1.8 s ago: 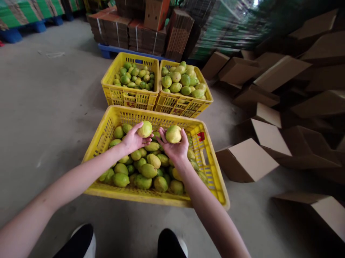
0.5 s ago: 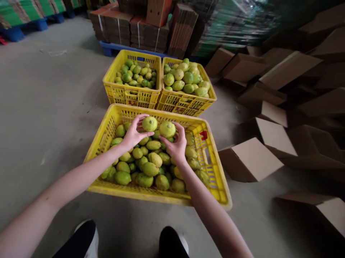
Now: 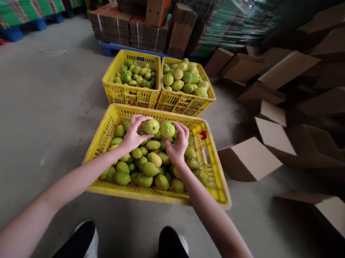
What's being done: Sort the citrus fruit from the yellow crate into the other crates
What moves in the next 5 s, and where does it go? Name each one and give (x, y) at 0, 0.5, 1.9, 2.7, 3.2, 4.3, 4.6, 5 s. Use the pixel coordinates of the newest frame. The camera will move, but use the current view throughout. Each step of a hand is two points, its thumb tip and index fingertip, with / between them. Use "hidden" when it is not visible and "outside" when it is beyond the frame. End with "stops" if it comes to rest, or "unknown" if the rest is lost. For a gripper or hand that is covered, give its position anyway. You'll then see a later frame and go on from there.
small yellow-green lemon: (151, 127) (151, 120) (146, 128) (150, 126) (139, 126) (150, 132) (150, 128) (150, 128)
large yellow-green lemon: (167, 129) (165, 127) (165, 132) (164, 131) (157, 138) (163, 134) (165, 132) (163, 134)
left hand: (155, 136)/(150, 120) (146, 121)/(147, 117) (153, 130)/(146, 122) (148, 125)/(149, 122) (138, 117)/(146, 124) (153, 139)/(154, 128) (153, 134)/(151, 121) (147, 123)/(148, 122)
right hand: (163, 137)/(174, 125) (167, 132)/(172, 126) (163, 131)/(169, 127) (166, 133)/(167, 128) (161, 132)/(155, 134) (156, 140)/(167, 129) (159, 138)/(169, 127) (163, 134)/(162, 133)

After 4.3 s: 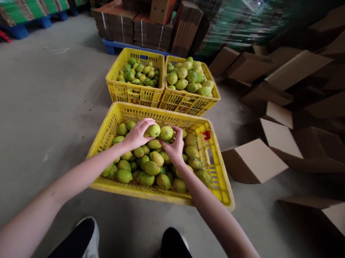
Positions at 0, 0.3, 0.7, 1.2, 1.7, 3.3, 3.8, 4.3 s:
small yellow-green lemon: (153, 130) (153, 127) (153, 127) (150, 131) (151, 123) hidden hidden hidden
large yellow-green lemon: (166, 133) (168, 131) (167, 133) (165, 136) (168, 135) (182, 140) (193, 141) (217, 68)
left hand: (156, 138)/(157, 127) (156, 133)/(154, 120) (150, 121)/(151, 121) (157, 137)/(153, 123) (149, 123)/(151, 119) (122, 95)/(117, 94) (118, 114)/(114, 106) (119, 116)/(114, 112)
right hand: (159, 139)/(170, 128) (162, 137)/(172, 126) (167, 133)/(165, 132) (165, 132)/(167, 132) (170, 133)/(169, 130) (190, 130)/(185, 132) (194, 134)/(192, 132) (211, 71)/(217, 67)

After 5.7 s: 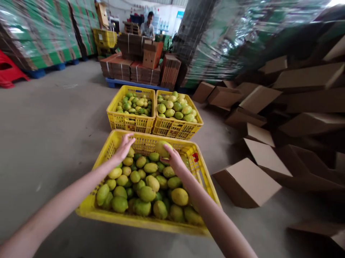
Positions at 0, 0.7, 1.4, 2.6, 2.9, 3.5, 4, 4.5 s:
plump yellowish lemon: (163, 149) (128, 151) (128, 148) (132, 152) (131, 151) (130, 149) (135, 147) (135, 145)
oval green and yellow lemon: hidden hidden hidden hidden hidden hidden (132, 167) (151, 156)
left hand: (132, 137)/(133, 135) (127, 142)/(128, 142) (126, 140)/(128, 140) (129, 145)/(135, 144) (126, 143)/(132, 144) (125, 145)/(136, 144) (131, 141)/(134, 140) (130, 139)/(138, 142)
right hand: (163, 145)/(159, 146) (153, 162)/(152, 157) (148, 163)/(151, 154) (144, 177)/(145, 168) (139, 175)/(144, 165) (129, 178)/(127, 161) (125, 170)/(131, 155) (146, 157)/(152, 148)

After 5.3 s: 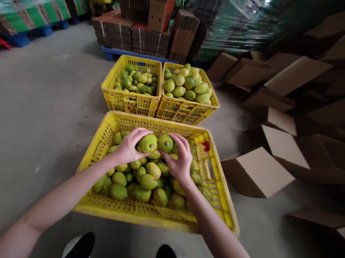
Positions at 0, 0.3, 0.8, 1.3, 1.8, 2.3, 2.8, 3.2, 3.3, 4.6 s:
oval green and yellow lemon: (166, 143) (169, 143) (168, 144) (157, 151) (161, 153) (156, 156) (164, 148) (164, 153) (164, 152) (161, 150)
left hand: (152, 155)/(151, 134) (151, 156)/(150, 133) (147, 141)/(146, 133) (146, 142)/(145, 137) (139, 136)/(148, 139) (143, 134)/(147, 144) (152, 154)/(150, 138) (146, 141)/(150, 135) (147, 139)/(149, 137) (147, 139)/(143, 135)
right hand: (161, 148)/(168, 135) (162, 148)/(171, 137) (167, 146)/(170, 139) (161, 144)/(154, 145) (164, 143)/(157, 146) (155, 144)/(152, 148) (154, 152)/(163, 141) (160, 151)/(163, 144) (159, 151)/(162, 145) (160, 144)/(161, 144)

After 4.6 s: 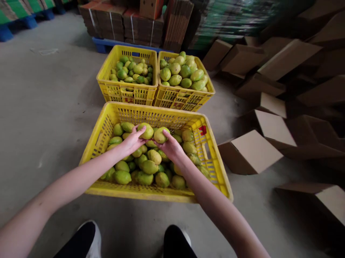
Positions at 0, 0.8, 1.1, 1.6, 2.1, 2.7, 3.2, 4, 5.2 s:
plump yellowish lemon: (145, 131) (150, 123) (141, 125) (136, 129) (137, 129) (142, 128) (148, 129) (136, 118) (135, 123)
oval green and yellow lemon: (161, 135) (166, 130) (157, 134) (156, 133) (161, 135) (160, 135) (162, 131) (165, 122) (157, 125)
left hand: (147, 126)/(143, 123) (153, 135)/(147, 114) (145, 122)/(144, 120) (131, 118)/(140, 121) (131, 122)/(141, 123) (135, 122)/(149, 128) (148, 138)/(148, 118) (130, 110)/(140, 107) (130, 115)/(136, 109)
right hand: (160, 130)/(161, 130) (156, 136)/(172, 127) (152, 142)/(164, 129) (164, 134)/(161, 129) (165, 130)/(160, 129) (165, 127)/(154, 134) unknown

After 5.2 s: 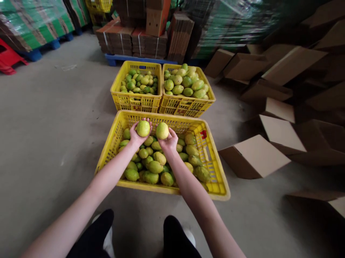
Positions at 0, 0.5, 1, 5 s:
plump yellowish lemon: (143, 128) (136, 132) (138, 133) hidden
oval green and yellow lemon: (162, 130) (150, 142) (142, 83) (142, 83)
left hand: (139, 122)/(144, 117) (131, 126)/(134, 122) (133, 130)/(137, 126) (143, 155)/(145, 152)
right hand: (168, 128)/(165, 124) (150, 132)/(148, 136) (147, 93)/(147, 96) (166, 146)/(165, 143)

